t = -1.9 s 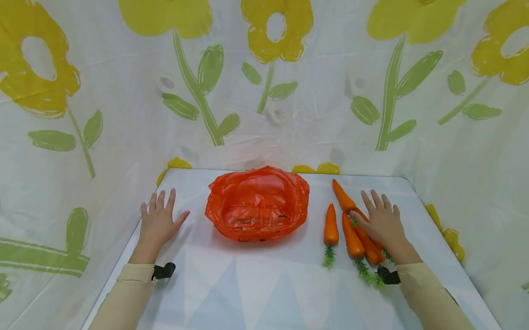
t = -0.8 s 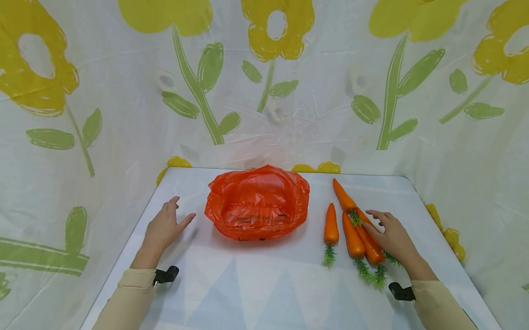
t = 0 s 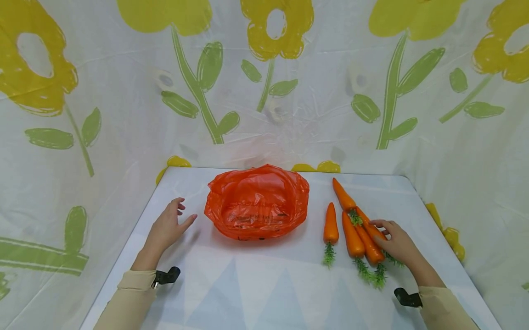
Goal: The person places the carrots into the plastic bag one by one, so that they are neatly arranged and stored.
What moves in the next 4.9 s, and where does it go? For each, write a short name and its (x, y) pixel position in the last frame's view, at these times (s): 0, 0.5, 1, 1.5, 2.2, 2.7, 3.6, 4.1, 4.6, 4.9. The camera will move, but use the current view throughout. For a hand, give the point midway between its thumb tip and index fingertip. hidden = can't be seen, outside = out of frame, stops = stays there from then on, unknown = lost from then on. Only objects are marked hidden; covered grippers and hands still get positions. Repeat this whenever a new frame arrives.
left hand: (186, 210) (191, 204) (195, 199) (208, 199) (216, 199) stops
right hand: (369, 232) (373, 235) (374, 235) (373, 235) (374, 235) (374, 235) (376, 234) (378, 232) stops

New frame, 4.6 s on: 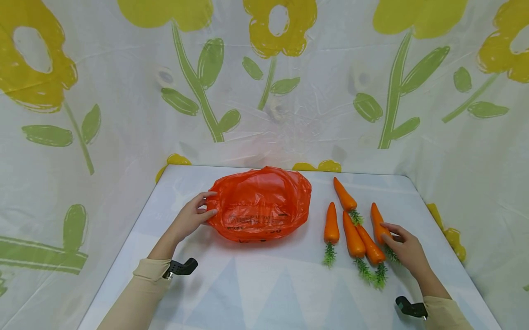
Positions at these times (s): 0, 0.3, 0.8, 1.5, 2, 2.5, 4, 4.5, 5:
orange toy carrot with green leaves: (379, 225) (380, 225) (380, 223) (376, 219) (371, 217) (366, 216) (347, 213) (340, 211) (336, 210)
right hand: (380, 230) (381, 229) (382, 227) (379, 224) (375, 222) (370, 221) (350, 222) (346, 221) (340, 220)

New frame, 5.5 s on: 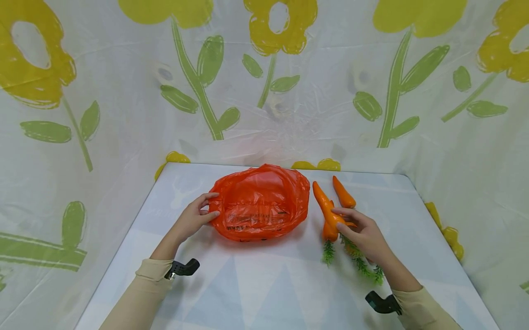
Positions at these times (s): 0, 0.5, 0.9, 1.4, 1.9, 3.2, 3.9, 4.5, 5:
orange toy carrot with green leaves: (327, 207) (320, 207) (312, 208) (303, 211) (295, 210) (278, 204) (270, 200) (264, 198) (258, 195)
right hand: (333, 217) (325, 218) (317, 218) (306, 220) (298, 217) (277, 206) (270, 201) (263, 198) (257, 194)

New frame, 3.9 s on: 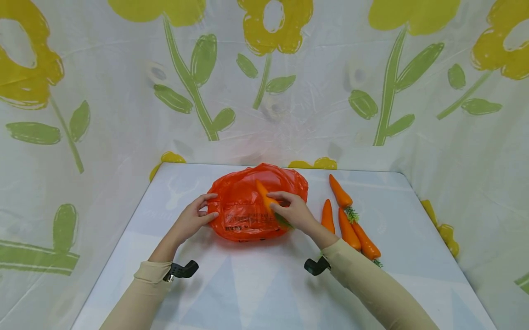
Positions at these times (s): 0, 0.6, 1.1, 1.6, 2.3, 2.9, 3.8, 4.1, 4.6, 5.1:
orange toy carrot with green leaves: (267, 200) (261, 198) (254, 195) (252, 199) (243, 202) (238, 205) (232, 210) stops
right hand: (266, 201) (260, 198) (253, 194) (249, 196) (241, 200) (234, 203) (227, 212) stops

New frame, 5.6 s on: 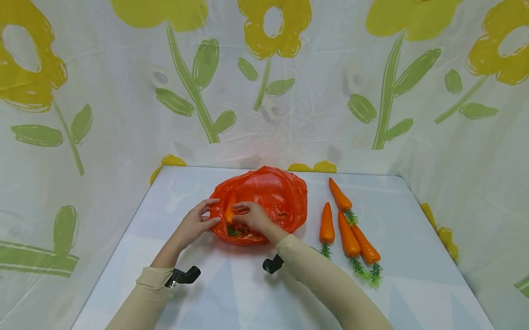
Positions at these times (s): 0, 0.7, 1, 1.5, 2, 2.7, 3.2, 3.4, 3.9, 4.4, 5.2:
right hand: (229, 213) (234, 213) (237, 213) (241, 215) (244, 216) (253, 215) (260, 216) (264, 216) (273, 216) (281, 218) (297, 221)

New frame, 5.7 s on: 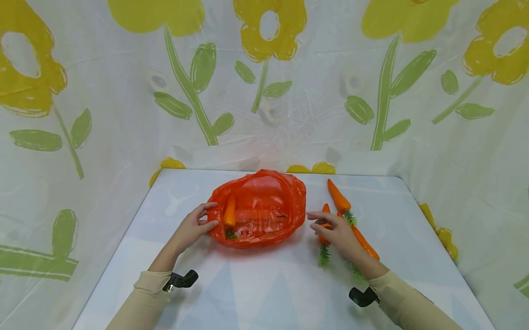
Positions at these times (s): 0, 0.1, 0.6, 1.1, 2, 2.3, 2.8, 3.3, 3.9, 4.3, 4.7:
right hand: (307, 221) (309, 221) (318, 222) (327, 224) (346, 225) (353, 227) (357, 234) (358, 242) (363, 243) (371, 240) (369, 242)

